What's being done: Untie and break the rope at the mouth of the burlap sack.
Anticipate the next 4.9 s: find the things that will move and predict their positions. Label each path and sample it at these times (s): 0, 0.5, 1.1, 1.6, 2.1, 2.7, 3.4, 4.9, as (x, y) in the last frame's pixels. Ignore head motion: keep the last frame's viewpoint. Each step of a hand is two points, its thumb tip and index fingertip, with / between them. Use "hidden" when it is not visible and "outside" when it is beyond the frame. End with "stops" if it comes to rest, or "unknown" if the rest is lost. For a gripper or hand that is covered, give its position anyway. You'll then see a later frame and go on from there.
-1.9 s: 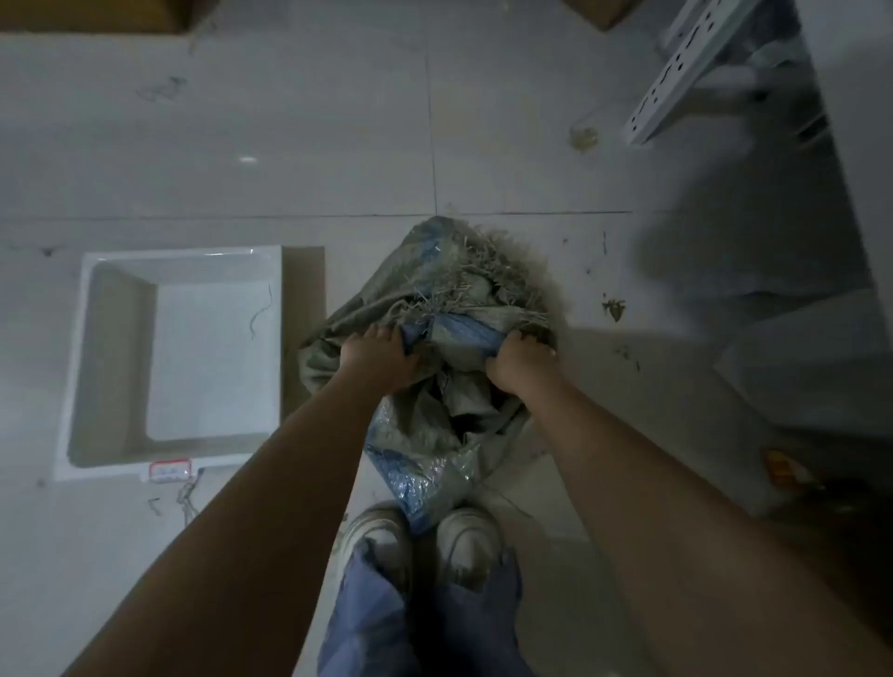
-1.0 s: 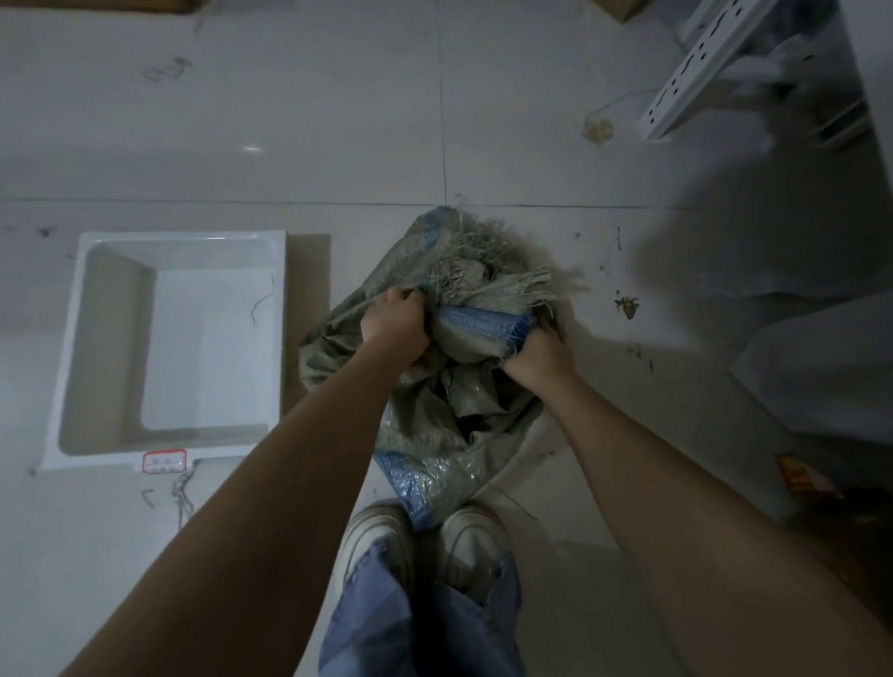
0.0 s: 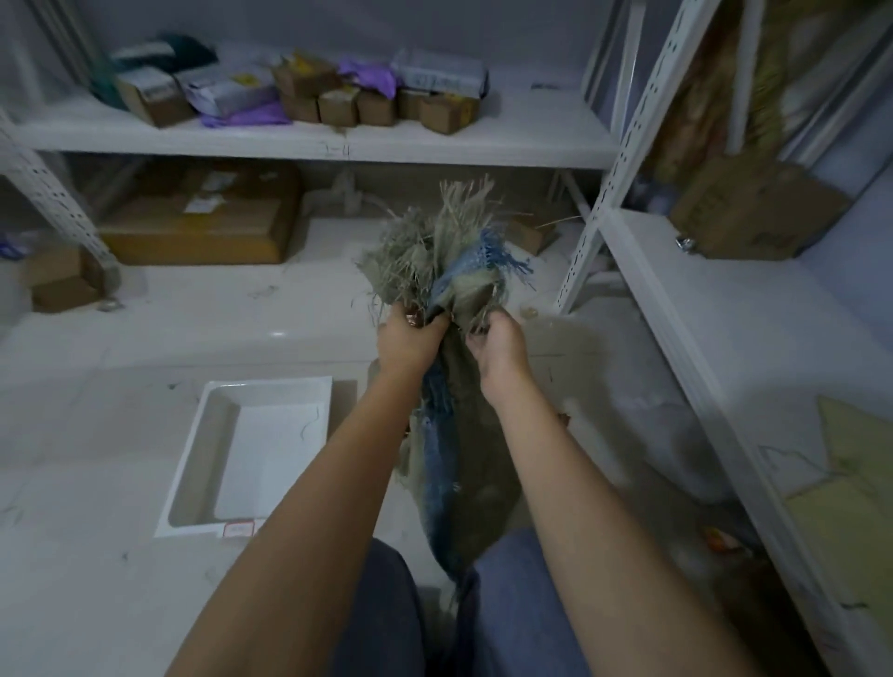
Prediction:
grey-green woven sack with blue stripes: (458, 398) (432, 386) (433, 384) (436, 368) (435, 377) (435, 373) (441, 361) (448, 369)
thin white tie cord: hidden hidden hidden (476, 303) (473, 295) (468, 284) (484, 275) (464, 287)
left hand: (447, 313)/(420, 309) (435, 290)/(402, 282) (377, 285)/(389, 279) (450, 291)/(454, 282) (442, 274)/(430, 295) (419, 263)/(388, 295) (457, 281)/(464, 245) (467, 293)/(464, 279)
right hand: (487, 313)/(465, 299) (470, 335)/(464, 311) (458, 312)/(468, 306) (466, 301)/(463, 280) (427, 311)/(447, 274) (443, 314)/(461, 283) (461, 298)/(485, 276) (469, 286)/(464, 275)

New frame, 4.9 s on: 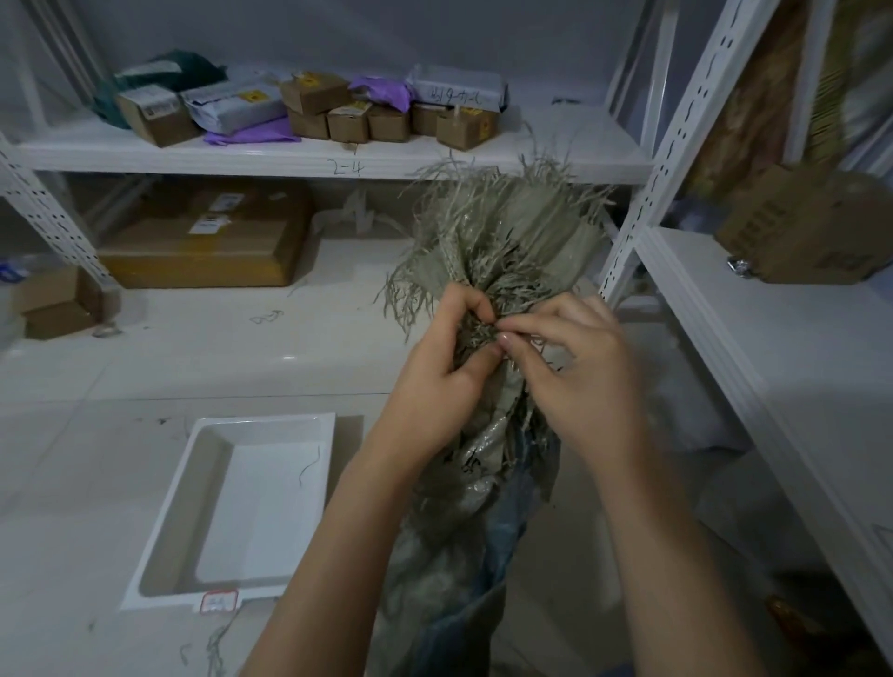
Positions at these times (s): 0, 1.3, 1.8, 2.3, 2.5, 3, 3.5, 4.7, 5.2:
grey-green woven sack with blue stripes: (474, 440) (478, 440) (477, 443) (476, 445) (474, 445) (478, 447) (471, 450) (456, 437) (465, 439)
thin white tie cord: (495, 329) (497, 326) (489, 326) (496, 341) (493, 339) (490, 333) (497, 337) (486, 340) (445, 313)
left hand: (499, 337)/(496, 322) (492, 316)/(474, 319) (473, 316)/(464, 318) (490, 325)/(473, 326) (482, 324)/(474, 323) (478, 317)/(467, 319) (488, 326)/(466, 324) (476, 321)/(447, 318) (443, 309)/(424, 304)
right hand: (501, 329)/(495, 313) (493, 332)/(488, 320) (493, 326)/(487, 324) (490, 347)/(490, 339) (489, 344)/(490, 342) (493, 334)/(490, 331) (490, 339)/(490, 335) (485, 343)/(486, 338) (496, 339)/(499, 344)

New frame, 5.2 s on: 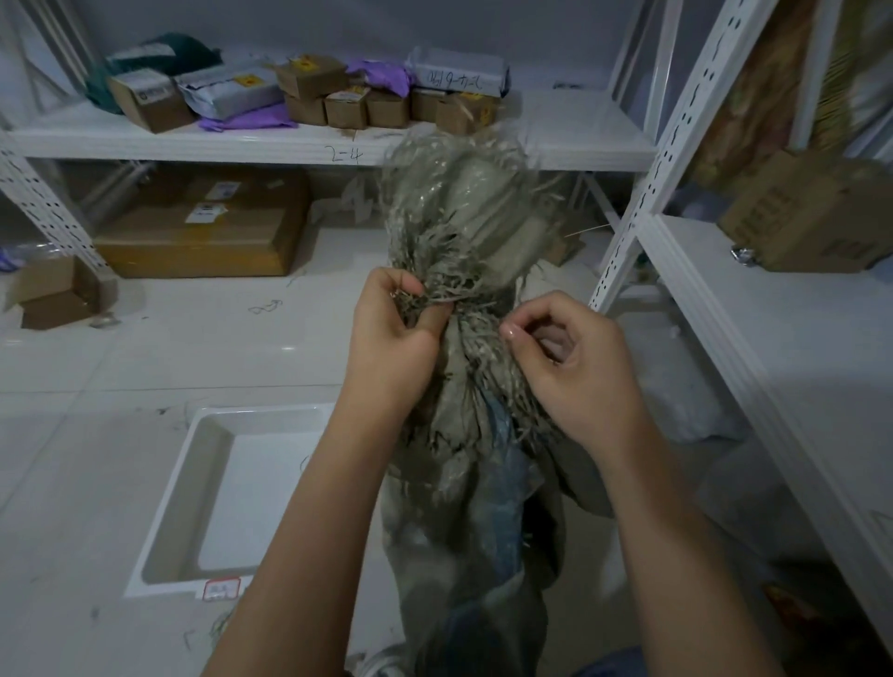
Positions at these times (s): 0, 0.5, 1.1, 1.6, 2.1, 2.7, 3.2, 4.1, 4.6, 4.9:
grey-green woven sack with blue stripes: (467, 426) (475, 421) (450, 433) (427, 450) (428, 446) (432, 457) (443, 448) stops
thin white tie cord: (446, 299) (518, 322) (473, 390) (443, 454) (414, 448) (377, 440) (380, 420) hidden hidden hidden
left hand: (445, 295)/(425, 290) (530, 325)/(474, 286) (471, 392)/(460, 392) (432, 448)/(439, 443) (420, 429)/(433, 433) (359, 428)/(371, 430) (340, 412)/(351, 407) (244, 534)/(250, 538) unknown
right hand: (498, 325)/(501, 330) (517, 317)/(525, 320) (483, 390)/(477, 377) (469, 462)/(474, 464) (424, 470)/(424, 410) (445, 471)/(451, 455) (389, 421)/(377, 437) (268, 520)/(270, 520) unknown

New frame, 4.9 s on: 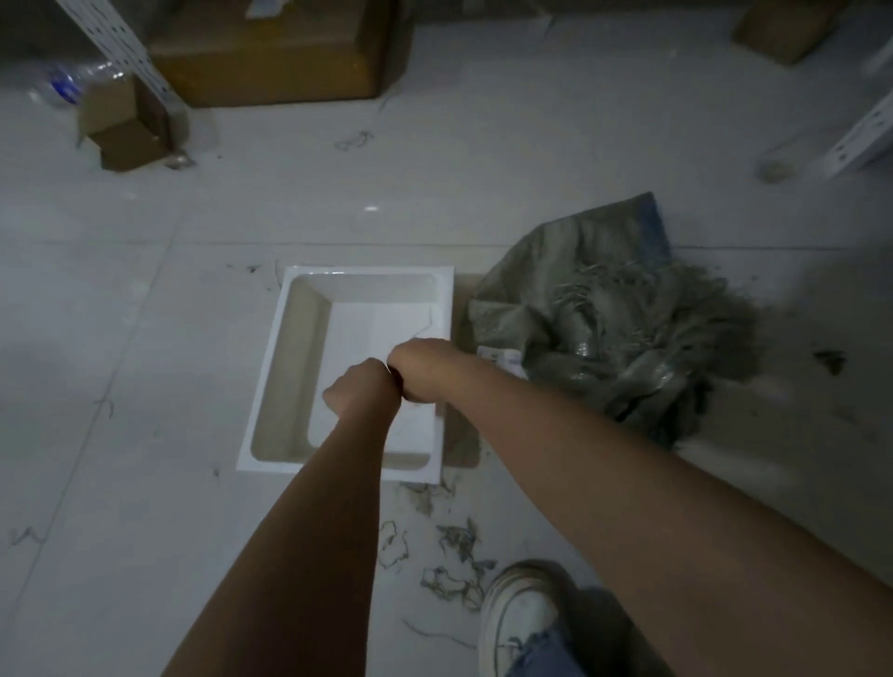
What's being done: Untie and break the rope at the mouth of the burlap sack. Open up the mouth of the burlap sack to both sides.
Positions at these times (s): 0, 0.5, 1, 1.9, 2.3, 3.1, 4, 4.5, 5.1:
grey-green woven sack with blue stripes: (614, 321) (614, 321) (617, 346) (718, 405) (735, 416) (751, 409) (704, 356) (700, 364) (743, 380)
left hand: (380, 388)/(383, 391) (682, 275)/(649, 297) (673, 296)/(678, 293) (847, 364)/outside outside outside outside (428, 182)/(341, 90) (649, 182)/(646, 160)

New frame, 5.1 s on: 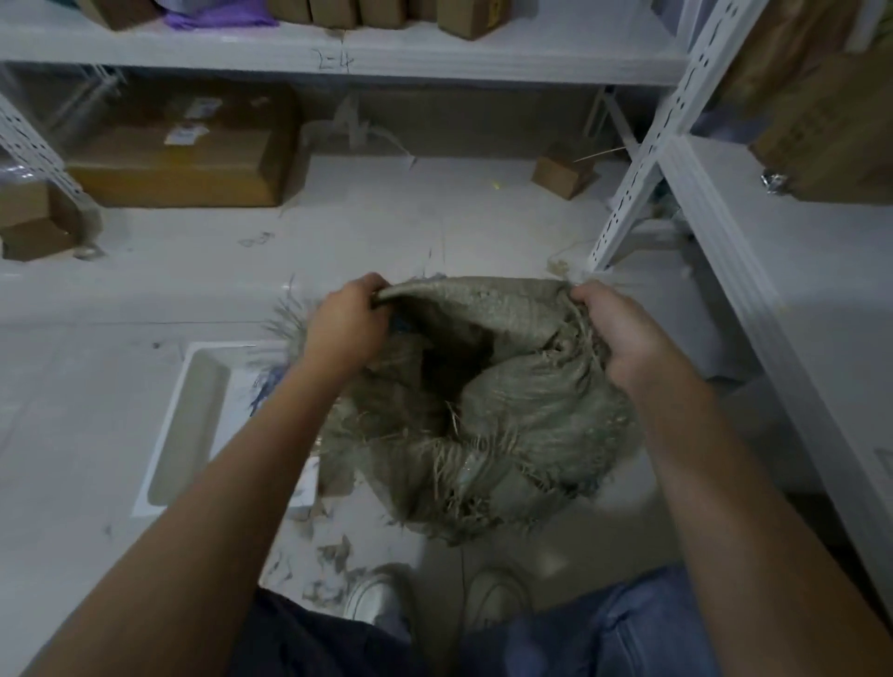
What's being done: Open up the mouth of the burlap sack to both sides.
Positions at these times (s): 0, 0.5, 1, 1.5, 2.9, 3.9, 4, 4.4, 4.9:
grey-green woven sack with blue stripes: (467, 398) (451, 428) (439, 418) (457, 427) (451, 447) (457, 470) (456, 470) (455, 452) (451, 441)
left hand: (379, 300)/(387, 287) (421, 323)/(404, 333) (451, 349)/(416, 315) (415, 428)/(394, 393) (366, 397)/(373, 411) (376, 572)/(395, 526) (374, 573)/(400, 517) (432, 492)/(447, 471) (402, 496)/(424, 419)
right hand: (569, 292)/(549, 313) (488, 362)/(486, 355) (514, 309)/(490, 321) (542, 351)/(521, 364) (561, 400)/(545, 412) (513, 549)/(491, 520) (510, 539)/(505, 535) (503, 469)/(500, 468) (524, 469)/(514, 416)

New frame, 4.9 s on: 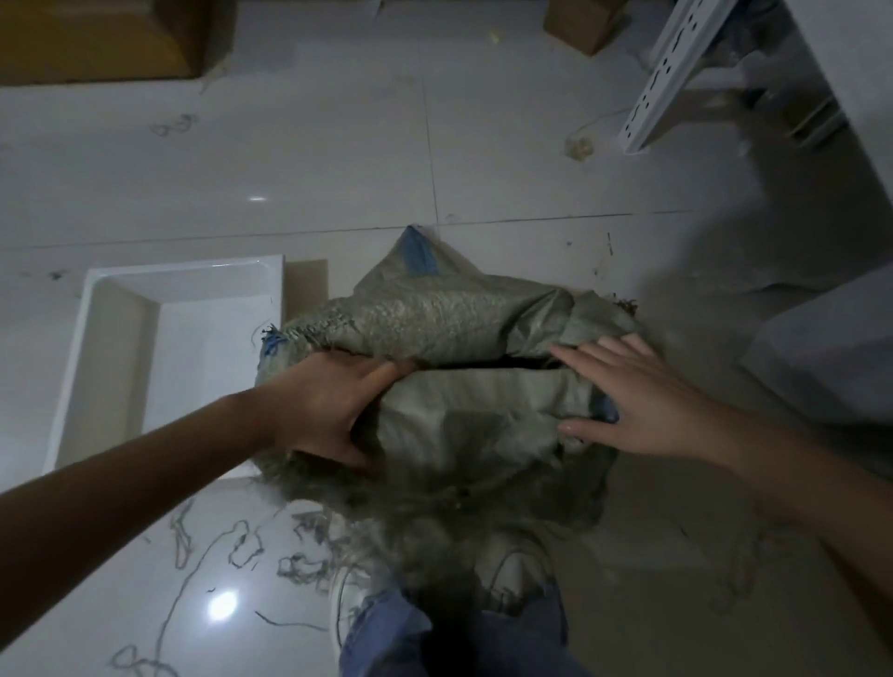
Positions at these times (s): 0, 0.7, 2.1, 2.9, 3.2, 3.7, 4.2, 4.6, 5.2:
grey-green woven sack with blue stripes: (449, 391) (453, 383) (459, 403) (454, 393) (452, 408) (450, 410) (448, 434) (470, 396) (472, 390)
left hand: (384, 470)/(410, 361) (322, 485)/(367, 449) (452, 383)/(450, 325) (342, 295)/(362, 297) (358, 332)/(376, 350) (407, 490)/(419, 438) (373, 520)/(395, 471) (399, 449)/(418, 437) (430, 407)/(468, 334)
right hand: (558, 429)/(537, 351) (580, 475)/(585, 447) (488, 351)/(522, 313) (577, 332)/(573, 333) (550, 307)/(553, 309) (441, 509)/(438, 467) (497, 507)/(480, 471) (528, 452)/(518, 456) (471, 455)/(460, 368)

